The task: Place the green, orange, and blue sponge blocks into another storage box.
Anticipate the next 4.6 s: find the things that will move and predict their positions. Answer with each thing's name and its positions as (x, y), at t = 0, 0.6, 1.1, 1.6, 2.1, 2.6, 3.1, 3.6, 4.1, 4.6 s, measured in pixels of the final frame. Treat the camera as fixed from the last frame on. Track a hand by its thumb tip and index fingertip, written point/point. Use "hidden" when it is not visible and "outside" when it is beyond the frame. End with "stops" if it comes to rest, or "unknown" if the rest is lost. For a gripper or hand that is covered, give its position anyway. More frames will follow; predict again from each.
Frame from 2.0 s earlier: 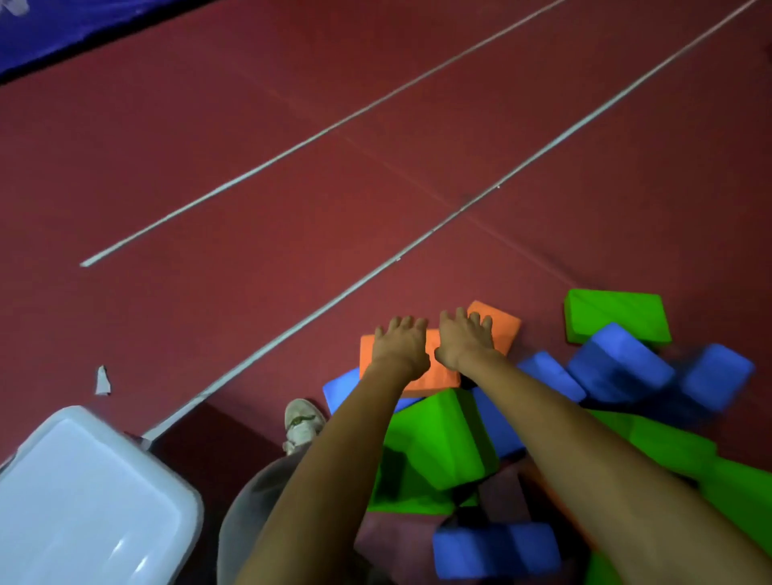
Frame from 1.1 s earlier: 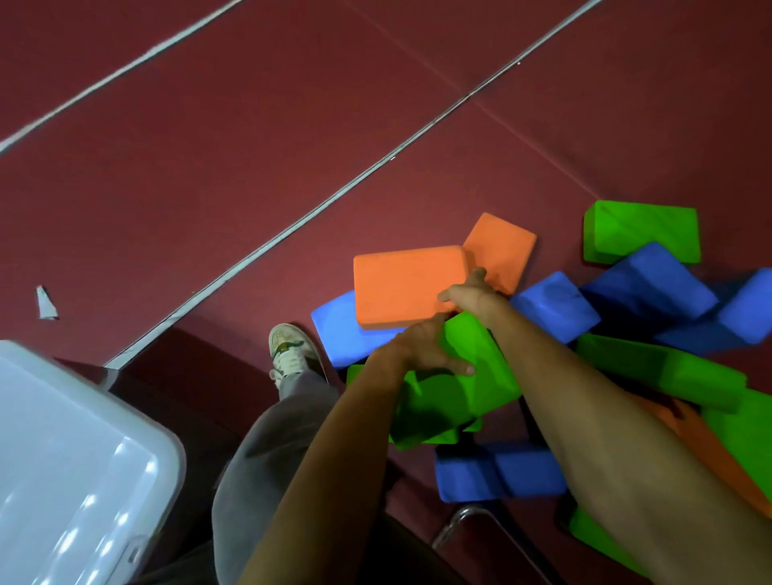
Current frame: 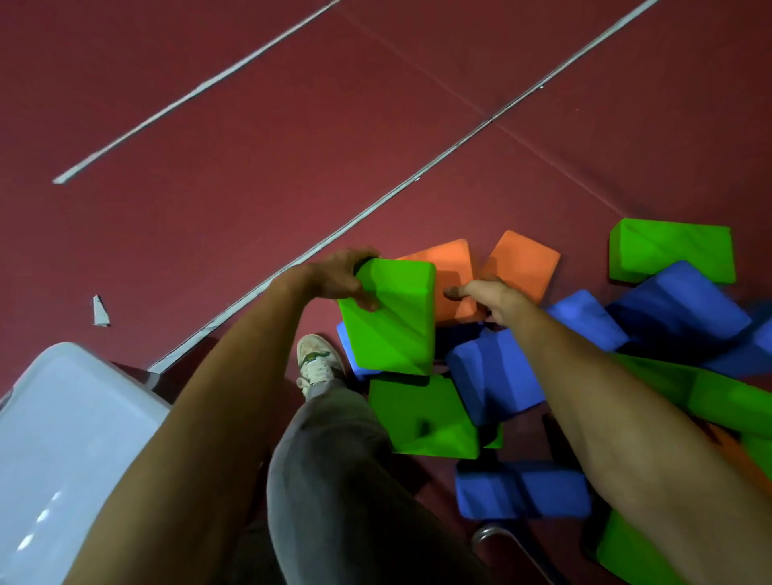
green sponge block: (392, 316) (223, 308) outside outside outside outside outside outside outside outside
orange sponge block: (444, 280) (386, 242) (62, 382) outside outside outside outside outside outside outside
left hand: (376, 311)/(381, 268) (237, 303)/(209, 221) outside outside outside outside outside outside outside outside
right hand: (441, 291)/(469, 284) (424, 272)/(406, 190) (98, 396)/outside outside outside outside outside outside outside outside

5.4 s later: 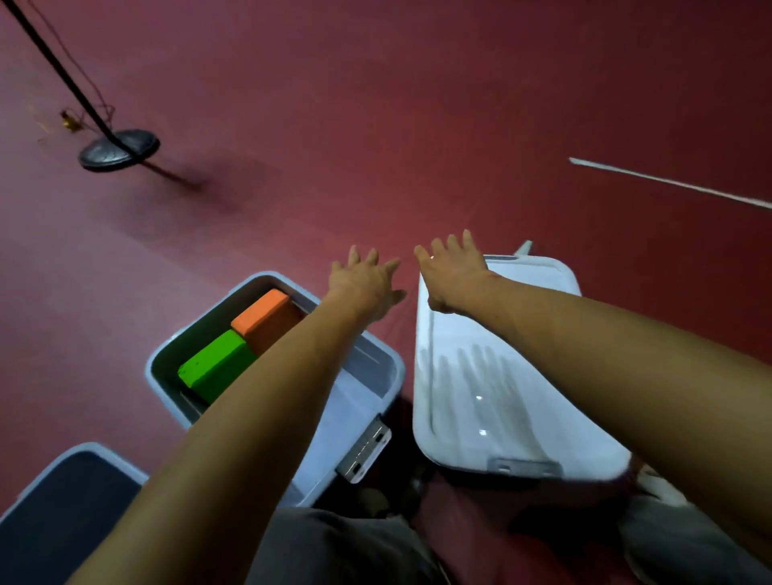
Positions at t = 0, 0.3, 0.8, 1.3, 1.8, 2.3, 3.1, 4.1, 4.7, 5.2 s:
blue sponge block: hidden hidden outside outside outside outside outside outside outside (343, 315)
blue sponge block: hidden hidden outside outside outside outside outside outside outside (483, 293)
left hand: (406, 290)/(397, 251) (560, 279)/(557, 229) outside outside outside outside outside outside outside (390, 324)/(355, 250)
right hand: (433, 293)/(423, 241) (579, 290)/(570, 237) outside outside outside outside outside outside outside (511, 306)/(491, 248)

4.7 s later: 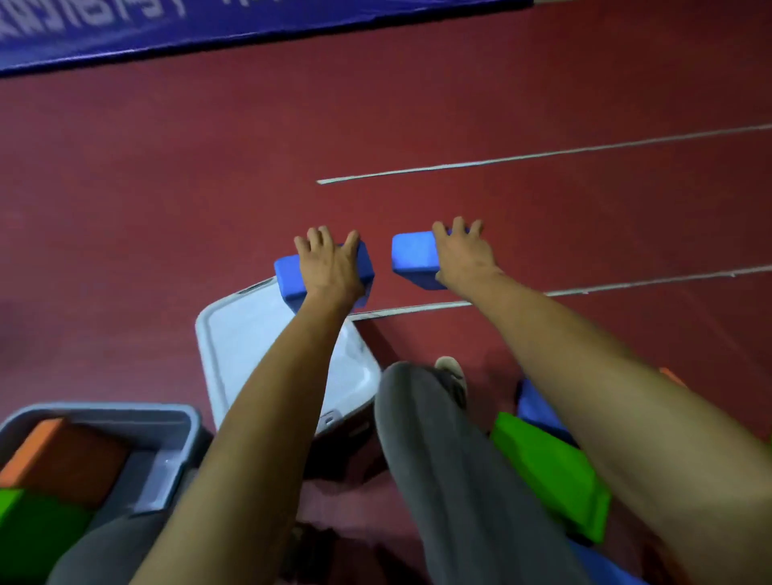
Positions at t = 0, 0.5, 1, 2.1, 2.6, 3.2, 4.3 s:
blue sponge block: (322, 277) outside outside outside (2, 539) outside outside
blue sponge block: (428, 258) (146, 330) outside (10, 473) (38, 468) (37, 472) (7, 455)
left hand: (363, 288)/(351, 239) (101, 389)/(29, 350) outside (18, 519)/outside (56, 515)/(9, 506) (45, 495)/(3, 498) (152, 327)/(124, 305)
right hand: (446, 276)/(445, 231) (207, 324)/(168, 292) (52, 422)/outside (59, 449)/(6, 443) (78, 443)/(39, 438) (82, 454)/(41, 448) (171, 333)/(151, 301)

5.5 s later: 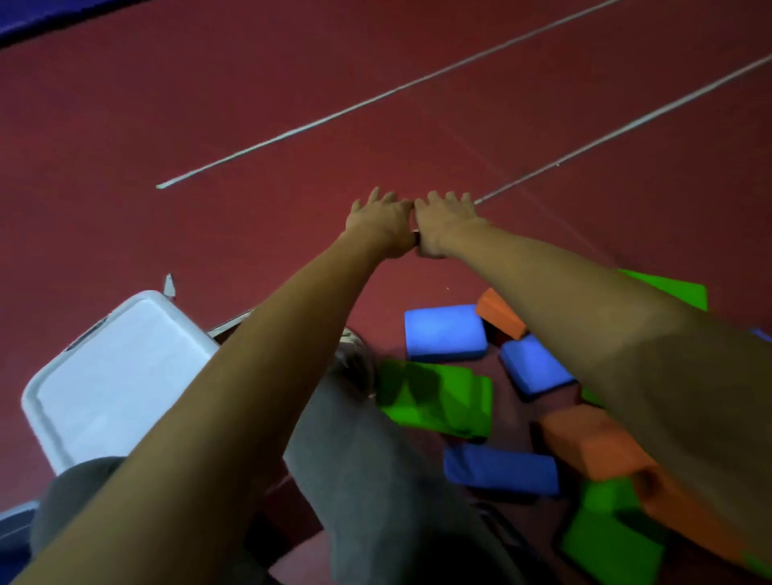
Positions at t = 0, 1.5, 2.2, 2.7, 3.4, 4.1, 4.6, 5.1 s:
green sponge block: (428, 396) (425, 399) (417, 343) (357, 304) (4, 396) outside outside outside
blue sponge block: (445, 332) (445, 332) (426, 299) (400, 259) (158, 318) outside outside outside
left hand: (418, 234)/(409, 198) (458, 402)/(456, 364) (417, 345)/(423, 313) (360, 317)/(360, 271) (56, 407)/outside outside outside outside
right hand: (416, 242)/(421, 206) (456, 340)/(501, 339) (437, 314)/(471, 305) (409, 278)/(436, 239) (199, 308)/(153, 270) outside outside outside

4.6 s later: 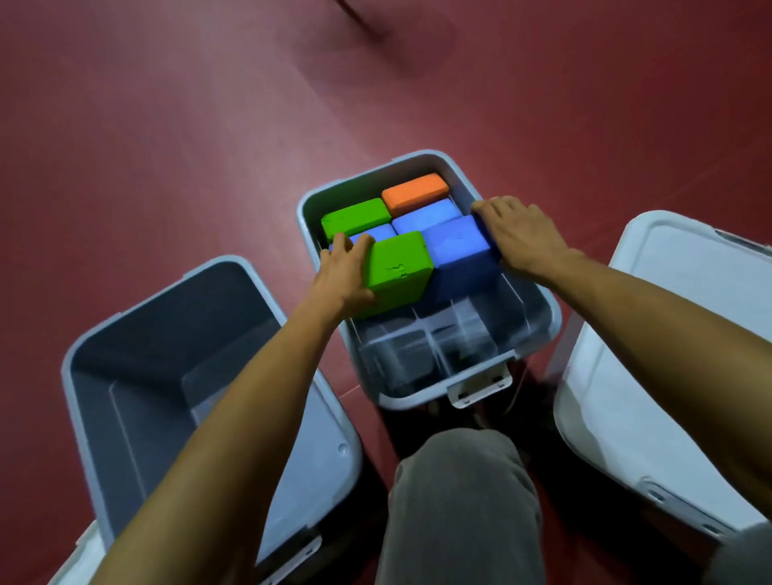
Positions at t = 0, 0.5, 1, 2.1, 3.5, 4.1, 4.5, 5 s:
green sponge block: (393, 274) (386, 276) (388, 279) (367, 270) stops
blue sponge block: (461, 256) (434, 259) (433, 259) (500, 318) stops
left hand: (372, 299)/(368, 245) (372, 301)/(360, 258) (368, 290)/(358, 247) (596, 275)/(609, 190) unknown
right hand: (505, 255)/(480, 212) (472, 248)/(452, 219) (461, 265)/(459, 232) (594, 283)/(617, 228) unknown

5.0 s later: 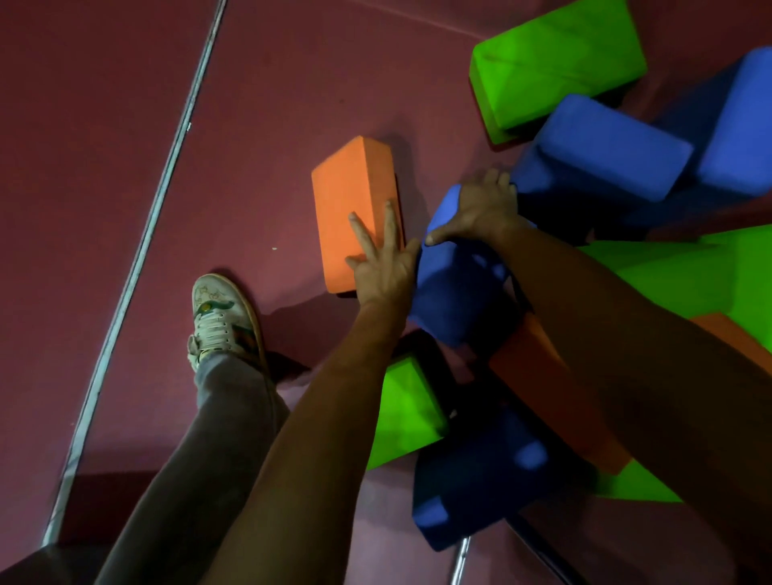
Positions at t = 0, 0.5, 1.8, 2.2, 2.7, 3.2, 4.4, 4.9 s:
orange sponge block: (356, 215) (325, 227) outside outside outside outside outside outside
blue sponge block: (464, 265) (440, 263) outside outside outside outside outside outside
left hand: (404, 259)/(405, 252) (390, 291)/(387, 240) unknown
right hand: (425, 241)/(470, 193) (397, 250)/(410, 185) unknown

